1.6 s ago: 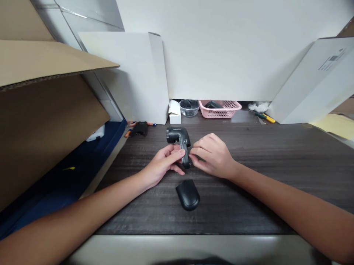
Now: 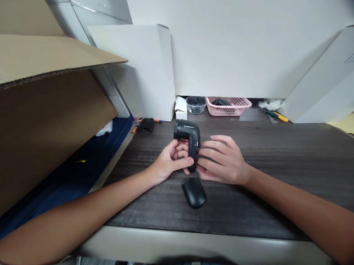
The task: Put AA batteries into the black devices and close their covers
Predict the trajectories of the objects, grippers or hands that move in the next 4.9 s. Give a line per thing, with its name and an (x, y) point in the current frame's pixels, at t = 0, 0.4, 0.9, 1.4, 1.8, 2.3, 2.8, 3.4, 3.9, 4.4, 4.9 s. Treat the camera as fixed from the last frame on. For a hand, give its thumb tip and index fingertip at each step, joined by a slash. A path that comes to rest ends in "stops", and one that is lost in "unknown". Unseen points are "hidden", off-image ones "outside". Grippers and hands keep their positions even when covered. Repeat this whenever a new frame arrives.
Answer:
black handheld device: (191, 141) (182, 134) (180, 138) (187, 141) (190, 141) (193, 141) (194, 140) (185, 131) (175, 122) (173, 117) (184, 134)
black battery cover: (194, 192) (194, 192) (194, 192) (194, 192) (194, 192) (194, 192) (194, 192) (194, 192) (194, 192) (190, 178) (197, 152)
orange and blue AA battery: hidden (193, 153) (207, 155) (206, 156) (205, 157) stops
orange and blue AA battery: hidden hidden (183, 146) (187, 151) (191, 152) (196, 153) (197, 153) (197, 147) (190, 143) stops
left hand: (194, 162)/(190, 147) (189, 145)/(187, 142) (180, 140)/(187, 145) (188, 142)/(190, 149) (190, 146)/(196, 143) (192, 149)/(198, 139) (193, 152)/(201, 144) (195, 151)/(192, 139) (187, 141)/(183, 131) (188, 143)/(182, 129) (197, 154)/(199, 139)
right hand: (197, 169)/(198, 166) (204, 152)/(205, 156) (194, 156)/(194, 151) (192, 155)/(191, 149) (198, 147)/(200, 139) (197, 145)/(195, 127) (199, 147)/(193, 128) (202, 149)/(194, 132) (199, 215)/(184, 179) (197, 195)/(181, 169) (196, 170)/(196, 140)

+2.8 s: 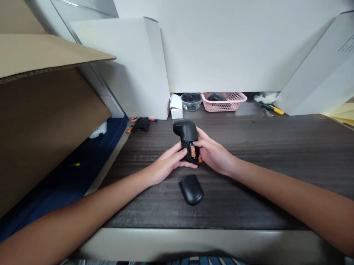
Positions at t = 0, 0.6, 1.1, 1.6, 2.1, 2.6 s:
black handheld device: (189, 138) (179, 129) (168, 120) (164, 114) (176, 132) (198, 146)
black battery cover: (191, 189) (191, 189) (191, 189) (185, 175) (190, 149) (206, 160)
orange and blue AA battery: (192, 150) (192, 144) (185, 139) stops
left hand: (188, 150)/(196, 141) (190, 148)/(187, 136) (181, 139)/(177, 128) (180, 141)/(176, 126) (190, 152)/(193, 136) (205, 188)/(204, 153)
right hand: (193, 144)/(187, 125) (197, 146)/(188, 129) (195, 212)/(179, 177) (193, 193)/(175, 167) (191, 168)/(188, 137) (196, 195)/(197, 133)

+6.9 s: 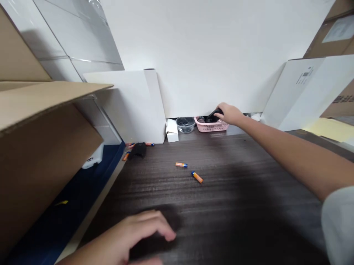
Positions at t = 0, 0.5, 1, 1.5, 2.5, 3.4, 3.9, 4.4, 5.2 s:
orange and blue AA battery: (197, 177) (197, 177) (197, 176) (200, 177) (205, 162) (207, 162) (210, 154) (205, 156) (194, 171)
black handheld device: (214, 116) (186, 156) (179, 152) (186, 161) (182, 162) (183, 163) (193, 168) (185, 164) (186, 167)
black battery cover: hidden (190, 166) (175, 163) (175, 171) (171, 169) (172, 174) (179, 179) (177, 174) (186, 199)
left hand: outside/(168, 240) (186, 148)/(198, 153) (186, 166)/(183, 158) (188, 174)/(182, 160) (173, 157)/(183, 168) (177, 160)/(186, 170) (189, 186)/(187, 169) (188, 168)/(187, 171) (185, 169)/(188, 167)
right hand: (215, 115)/(216, 112) (192, 175)/(187, 171) (195, 178)/(203, 180) (198, 179)/(208, 185) (204, 163)/(202, 162) (207, 165)/(204, 164) (205, 156)/(205, 159) (205, 157)/(204, 156) (194, 174)/(191, 171)

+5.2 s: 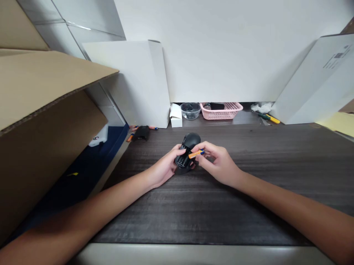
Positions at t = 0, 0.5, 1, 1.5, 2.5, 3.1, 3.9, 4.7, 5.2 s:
orange and blue AA battery: (196, 154) (185, 160) (170, 146) (181, 149) hidden hidden hidden hidden hidden
black handheld device: (188, 149) (188, 150) (169, 137) (180, 141) (192, 141) (196, 144) (199, 146) (198, 146) (195, 146)
black battery cover: (187, 179) (193, 197) stops
left hand: (187, 151)/(189, 150) (192, 152)/(192, 151) (177, 138)/(173, 137) (177, 139)/(180, 140) (190, 154)/(191, 143) (196, 166)/(194, 145) (198, 174)/(190, 151) (191, 163)/(178, 163) (186, 159)/(182, 153)
right hand: (196, 157)/(193, 154) (191, 159)/(187, 146) (192, 159)/(186, 151) (196, 155)/(199, 158) (194, 152)/(200, 147) (196, 153)/(199, 137) (202, 143)/(200, 144) (204, 142)/(197, 147) (202, 140)/(187, 156)

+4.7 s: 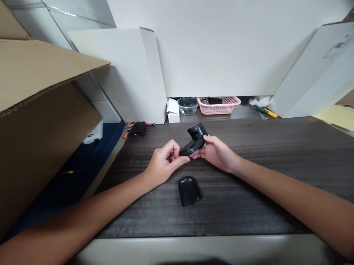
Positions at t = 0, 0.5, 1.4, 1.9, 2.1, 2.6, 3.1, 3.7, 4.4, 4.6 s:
orange and blue AA battery: hidden hidden hidden hidden hidden hidden hidden hidden (183, 155) (175, 150)
orange and blue AA battery: hidden hidden hidden hidden hidden hidden hidden hidden (179, 154) (169, 151)
black handheld device: (195, 141) (191, 141) (192, 144) (193, 145) (189, 150) (187, 169) (185, 159) (194, 143) (183, 144) (175, 141)
left hand: (188, 158)/(175, 159) (182, 155)/(179, 148) (197, 171)/(194, 154) (197, 173)/(193, 157) (194, 166)/(192, 153) (190, 169)/(186, 134) (187, 186)/(191, 135) (200, 173)/(198, 150) (179, 139)/(194, 151) (175, 142)/(190, 144)
right hand: (201, 137)/(194, 142) (199, 134)/(184, 151) (194, 155)/(194, 130) (196, 152)/(190, 144) (192, 166)/(188, 144) (192, 174)/(187, 155) (189, 180)/(189, 146) (200, 141)/(197, 151) (199, 146)/(196, 141) (199, 145)/(196, 141)

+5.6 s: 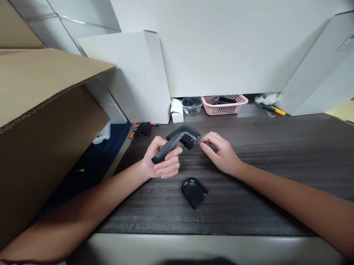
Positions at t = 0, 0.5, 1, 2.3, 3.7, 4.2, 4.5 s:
orange and blue AA battery: (185, 152) (188, 154) hidden (192, 116) stops
orange and blue AA battery: (180, 153) (183, 155) hidden hidden (170, 141) stops
black handheld device: (176, 140) (185, 144) (187, 145) (166, 131) (185, 141) stops
black battery cover: (194, 192) (194, 192) (194, 192) (205, 148) (187, 157) stops
left hand: (172, 142)/(163, 156) (190, 151)/(196, 145) (192, 148)/(198, 153) (172, 131)/(174, 134) (188, 144)/(196, 142) (191, 146)/(194, 145) (186, 145)/(193, 148)
right hand: (202, 145)/(201, 147) (203, 145)/(201, 139) (193, 164)/(190, 162) (205, 141)/(200, 145) (190, 172)/(185, 152) (188, 169)/(187, 147) (189, 169)/(192, 149)

